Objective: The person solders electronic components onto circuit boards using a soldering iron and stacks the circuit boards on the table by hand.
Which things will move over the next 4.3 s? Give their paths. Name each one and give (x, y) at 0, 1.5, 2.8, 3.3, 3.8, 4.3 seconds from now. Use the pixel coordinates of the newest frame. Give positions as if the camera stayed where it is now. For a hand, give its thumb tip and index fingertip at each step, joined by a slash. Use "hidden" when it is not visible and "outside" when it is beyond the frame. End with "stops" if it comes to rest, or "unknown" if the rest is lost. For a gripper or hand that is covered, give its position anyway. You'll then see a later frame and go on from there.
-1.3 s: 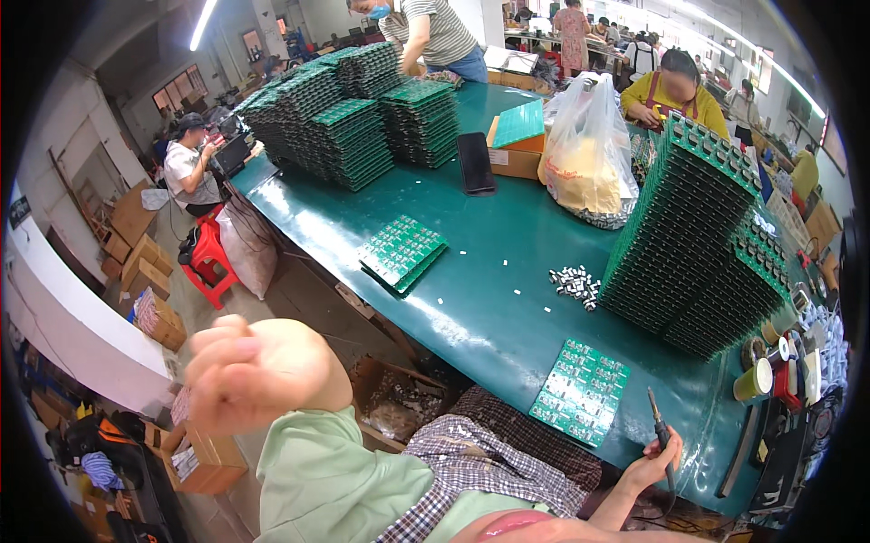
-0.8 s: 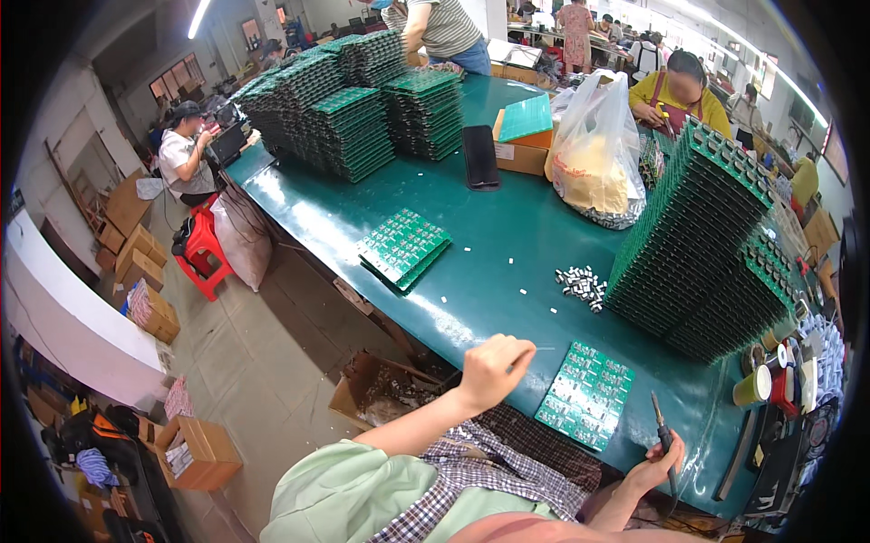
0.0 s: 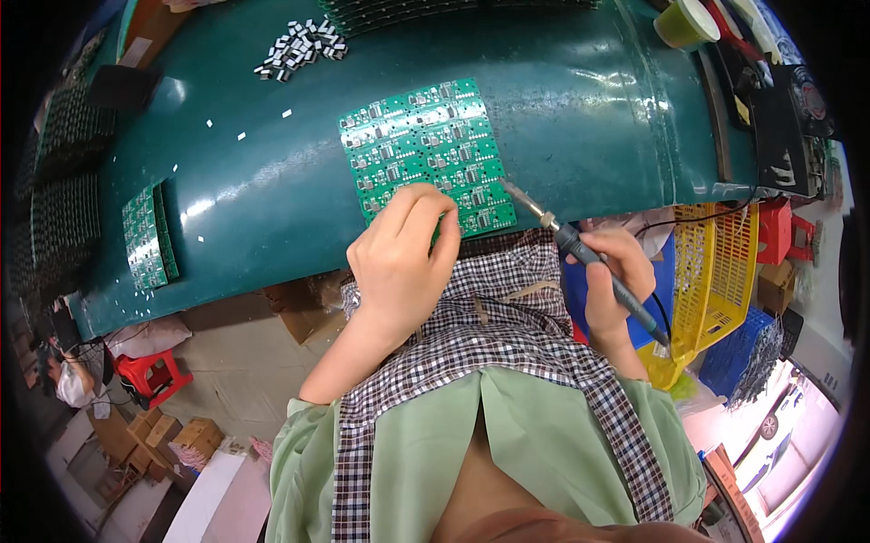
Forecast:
soldering iron: (587, 255) (563, 283) (567, 292) (567, 302) (585, 283) (593, 278)
thin solder wire: (453, 210) (459, 211) (470, 230) (478, 234) (474, 227) (420, 225)
left hand: (442, 216)/(442, 211) (457, 229)/(457, 227) (458, 247)/(463, 236) (468, 249)/(472, 242) (461, 238)/(465, 229) (396, 232)/(393, 226)
right hand: (587, 257)/(588, 237) (560, 278)/(560, 263) (568, 288)/(567, 274) (567, 297)/(566, 284) (584, 273)/(581, 262) (597, 275)/(598, 257)

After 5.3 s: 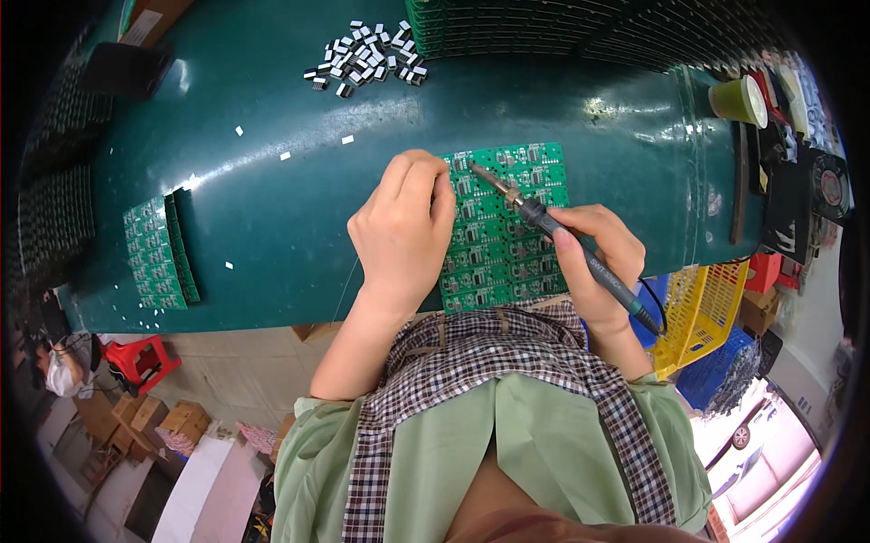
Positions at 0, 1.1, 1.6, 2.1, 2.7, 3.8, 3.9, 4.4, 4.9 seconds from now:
soldering iron: (567, 242) (605, 162) (628, 119) (632, 113) (631, 117) (631, 109) (629, 109) (626, 104) (598, 67)
thin solder wire: (451, 168) hidden (450, 118) (449, 111) (447, 110) (440, 132) (431, 262) hidden hidden
green circuit board panel: (503, 225) (476, 269) stops
left hand: (439, 175)/(437, 171) (429, 162)/(420, 159) (446, 127)/(439, 122) (441, 123)/(436, 115) (444, 122)/(437, 116) (420, 144)/(416, 136) (384, 273)/(391, 264) unknown
right hand: (555, 232)/(558, 212) (607, 159)/(602, 147) (639, 111)/(628, 105) (644, 103)/(630, 97) (640, 104)/(628, 100) (646, 102)/(632, 93) (644, 101)/(631, 92) (633, 91)/(622, 85) (638, 95)/(626, 85)

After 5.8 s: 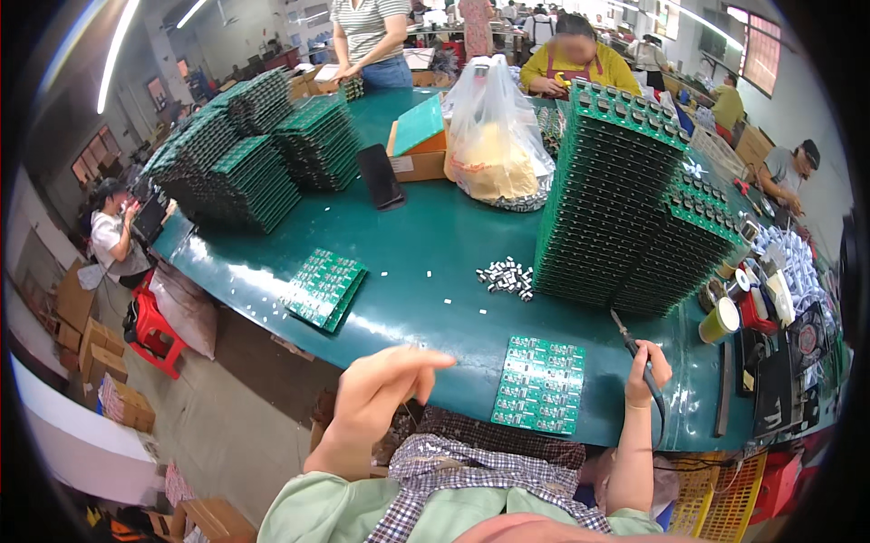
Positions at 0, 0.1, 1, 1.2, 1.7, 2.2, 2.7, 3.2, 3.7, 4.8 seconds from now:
soldering iron: (638, 354) (631, 353) (633, 354) (634, 351) (629, 336) (655, 348) (653, 366) (635, 406) (636, 424) (687, 458)
thin solder wire: (412, 411) (425, 442) (578, 433) (566, 439) (541, 346) (569, 398) (581, 423) (587, 437) (588, 449) (477, 458)
left hand: (418, 374)/(448, 355) (397, 409)/(426, 384) outside outside (501, 440)/(552, 445) (466, 401)/(479, 398) (572, 446)/(568, 445) (571, 459)/(571, 459) (570, 474)/(566, 474) (340, 401)/(351, 403)
right hand: (646, 346)/(640, 342) (636, 344)/(632, 342) (640, 344)/(635, 340) (641, 343)/(636, 339) (645, 339)/(639, 335) (664, 346)/(663, 337) (641, 381)/(656, 359) (605, 427)/(624, 406) (590, 452)/(627, 419) (653, 459)/(666, 453)

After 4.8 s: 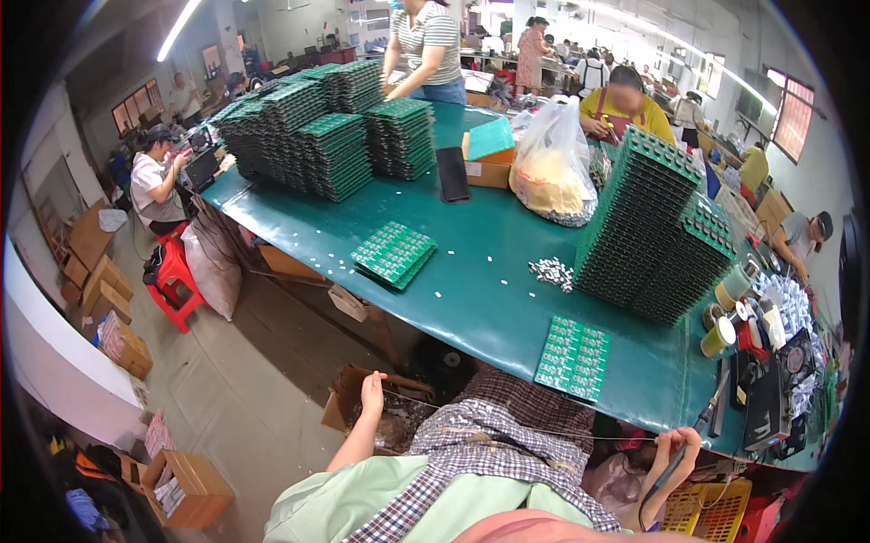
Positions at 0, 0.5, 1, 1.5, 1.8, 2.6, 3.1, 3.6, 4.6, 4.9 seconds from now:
soldering iron: (695, 434) (698, 408) (649, 369) (638, 362) (662, 336) (662, 405) (653, 390) (627, 381) (608, 379) (605, 377)
thin solder wire: (510, 429) (454, 403) (545, 389) (592, 391) (568, 376) (555, 339) (546, 360) (561, 337) stops
left hand: (374, 369)/(383, 375) (286, 344)/(321, 355) (492, 391)/(499, 377) (580, 406)/(583, 408) (560, 379)/(562, 379) (549, 352)/(545, 349) (540, 359)/(542, 358) (549, 338)/(554, 333) (549, 349)/(552, 344) (550, 348)/(553, 344)
right hand: (666, 435)/(678, 428) (676, 408)/(687, 403) (617, 389)/(637, 373) (606, 399)/(618, 383) (629, 388)/(640, 377) (646, 394)/(642, 398) (647, 396)/(643, 390) (644, 390)/(635, 380) (605, 377)/(607, 369) (602, 376)/(604, 368)

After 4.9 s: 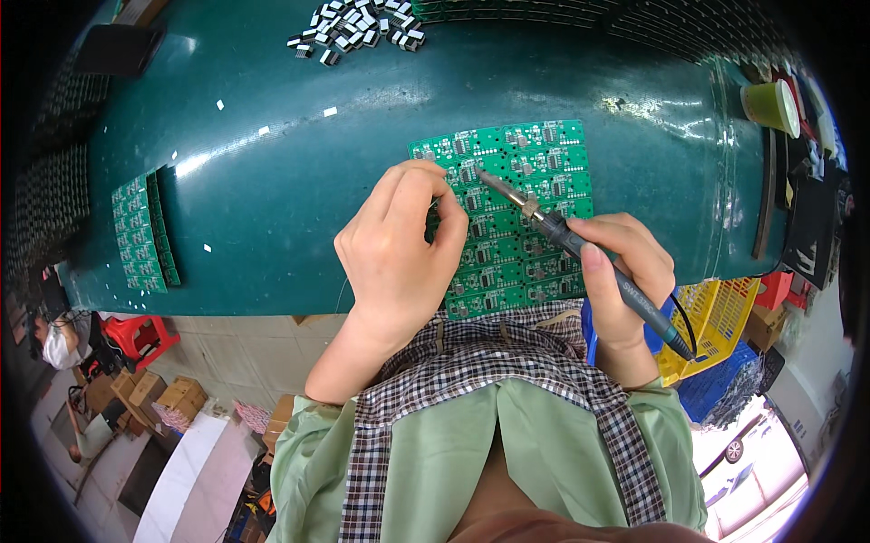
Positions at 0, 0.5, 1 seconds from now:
soldering iron: (582, 250) (577, 262) (602, 254)
right hand: (576, 245)/(576, 223) (563, 257)/(569, 230) (599, 256)/(599, 233)

